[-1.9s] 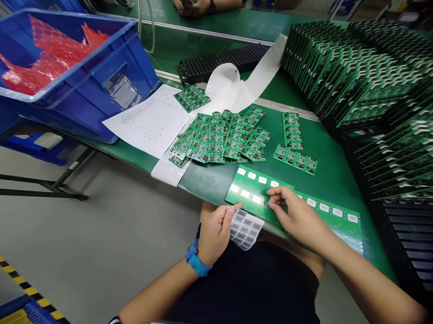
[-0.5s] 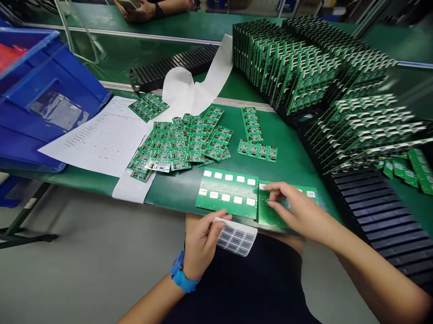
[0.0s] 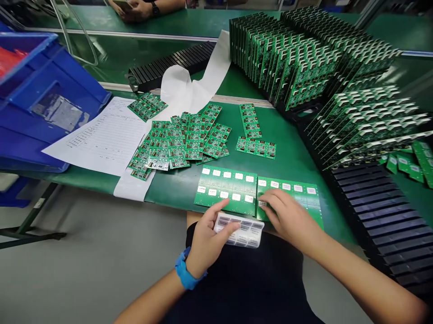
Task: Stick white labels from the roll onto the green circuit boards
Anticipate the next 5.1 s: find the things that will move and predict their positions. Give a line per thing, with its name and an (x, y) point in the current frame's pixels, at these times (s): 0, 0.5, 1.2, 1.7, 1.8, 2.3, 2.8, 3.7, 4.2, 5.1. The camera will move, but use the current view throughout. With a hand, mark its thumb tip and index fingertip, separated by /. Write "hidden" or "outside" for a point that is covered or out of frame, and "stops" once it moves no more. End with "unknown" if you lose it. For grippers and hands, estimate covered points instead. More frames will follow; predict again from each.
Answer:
white label sheet: (240, 230) (260, 237) (270, 236) (273, 253) (271, 250) (273, 239) (273, 240) (286, 248) (284, 246) (246, 257)
green circuit board panel: (294, 203) (294, 203) (294, 203) (294, 203) (294, 203) (294, 203) (294, 203) (294, 203) (294, 202) (281, 196)
left hand: (237, 223)/(231, 204) (251, 220)/(255, 222) (261, 214)/(257, 225) (271, 236)/(268, 239) (273, 237)/(269, 240) (263, 223)/(269, 221) (263, 221)/(267, 225) (278, 226)/(275, 237) (278, 224)/(273, 236) (232, 235)/(240, 239)
right hand: (268, 206)/(260, 201) (268, 228)/(268, 234) (291, 234)/(278, 228) (286, 204)/(288, 211) (283, 203)/(285, 211) (292, 205)/(283, 192) (293, 209)/(283, 204) (309, 207)/(313, 214) (327, 207)/(317, 198) (288, 225)/(287, 197)

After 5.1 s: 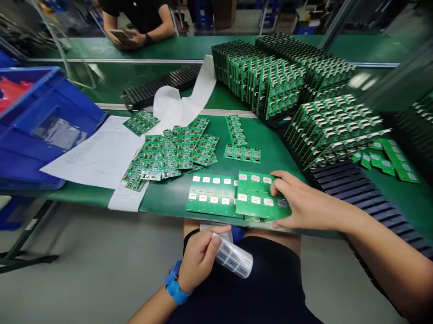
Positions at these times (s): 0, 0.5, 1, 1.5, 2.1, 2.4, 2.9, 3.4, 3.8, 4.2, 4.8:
white label sheet: (233, 257) (219, 243) (217, 248) (214, 237) (215, 238) (216, 230) (238, 223) (247, 229) (258, 238) (261, 240) (256, 241)
green circuit board panel: (262, 196) (214, 200) (385, 239) (364, 188) (347, 150) (351, 154) stops
green circuit board panel: (212, 194) (263, 208) (370, 235) hidden hidden hidden hidden hidden hidden hidden hidden
left hand: (220, 237)/(228, 240) (201, 224)/(212, 221) (208, 227)/(218, 224) (202, 219)/(209, 214) (203, 219)/(208, 217) (201, 215)/(200, 203) (234, 217)/(233, 209) (237, 209)/(236, 218) (253, 218)/(252, 224) (261, 225)/(257, 229) (257, 224)/(257, 221)
right hand: (270, 222)/(268, 197) (213, 190)/(213, 181) (397, 212)/(389, 193) unknown

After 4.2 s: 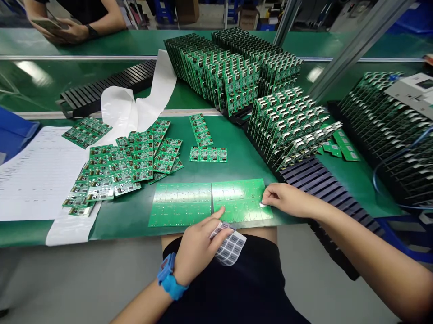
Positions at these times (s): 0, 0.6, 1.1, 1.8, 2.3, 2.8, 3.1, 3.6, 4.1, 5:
white label sheet: (229, 246) (224, 247) (228, 236) (225, 250) (217, 241) (215, 231) (212, 235) (212, 233) (211, 233) (215, 237)
left hand: (228, 230)/(227, 233) (224, 229)/(227, 225) (216, 218)/(223, 225) (216, 226)/(222, 229) (201, 226)/(203, 209) (207, 220)/(206, 212) (205, 220)/(208, 218) (202, 217)/(207, 217) (203, 218)/(206, 225) (205, 221)/(215, 230)
right hand: (263, 202)/(267, 207) (260, 183)/(254, 179) (245, 201)/(241, 197) (248, 187)/(252, 191) (240, 187)/(234, 181) (237, 191)/(233, 190) (216, 224)/(221, 226) (219, 219)/(216, 210) (227, 199)/(226, 203) (217, 186)/(211, 179)

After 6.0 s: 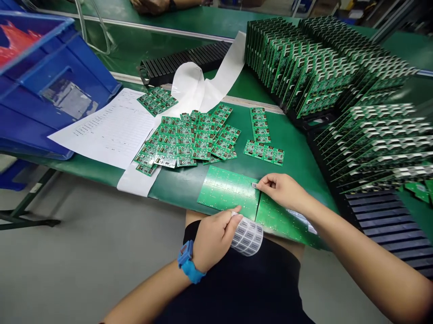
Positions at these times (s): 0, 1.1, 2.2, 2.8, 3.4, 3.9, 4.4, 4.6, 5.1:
white label sheet: (247, 237) (220, 212) (219, 220) (218, 216) (216, 217) (221, 232) (221, 232) (222, 233) (219, 235)
left hand: (239, 217)/(240, 228) (213, 210)/(206, 195) (203, 202)/(212, 202) (203, 201)/(212, 206) (200, 201)/(204, 215) (214, 214)/(216, 217) (215, 214)/(216, 214) (215, 215)/(217, 213) (208, 223)/(212, 222)
right hand: (255, 186)/(258, 191) (245, 186)/(237, 175) (236, 177)/(240, 182) (229, 172)/(226, 162) (209, 194)/(208, 190) (214, 171)/(221, 176) (214, 173)/(220, 178) (213, 174)/(219, 179) (207, 189)/(205, 183)

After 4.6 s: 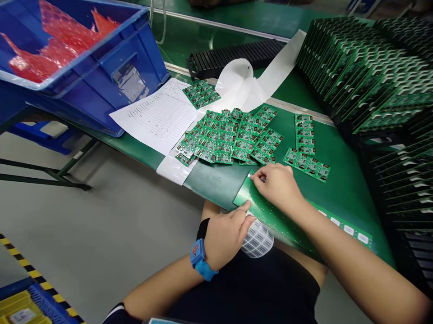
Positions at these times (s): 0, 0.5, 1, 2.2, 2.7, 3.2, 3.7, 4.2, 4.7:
white label sheet: (257, 238) (256, 241) (238, 238) (245, 223) (248, 228) (246, 230) (247, 232) (248, 223) (256, 229)
left hand: (253, 218)/(251, 216) (246, 225)/(247, 225) (221, 223)/(227, 216) (232, 211)/(240, 203) (239, 216)/(249, 208) (238, 216)/(248, 208) (239, 216)/(246, 210) (233, 208)/(230, 192) (249, 216)/(251, 218)
right hand: (252, 176)/(256, 183) (247, 191)/(243, 183) (247, 192)/(248, 193) (261, 197)/(259, 187) (248, 193)/(249, 187) (246, 195)/(246, 195) (248, 204)/(245, 189) (259, 219)/(256, 208) (266, 223)/(257, 220)

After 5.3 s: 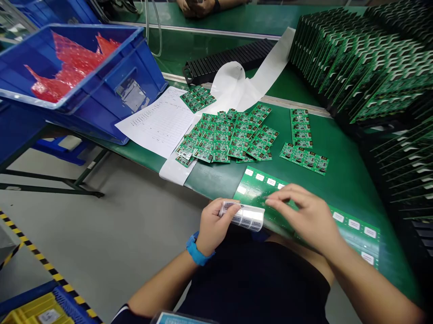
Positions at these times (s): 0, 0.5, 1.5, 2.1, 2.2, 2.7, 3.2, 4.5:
white label sheet: (245, 216) (247, 227) (250, 224) (265, 240) (265, 242) (268, 237) (264, 228) (297, 273)
left hand: (239, 207)/(241, 208) (244, 214)/(248, 211) (237, 209)/(248, 211) (255, 221)/(256, 235) (257, 224)/(255, 238) (257, 223)/(261, 229) (258, 223)/(256, 204) (305, 260)/(303, 260)
right hand: (269, 202)/(265, 204) (256, 195)/(255, 200) (266, 203)/(261, 199) (283, 204)/(285, 212) (282, 206)/(283, 213) (293, 207)/(293, 193) (292, 213)/(285, 201) (315, 222)/(314, 231)

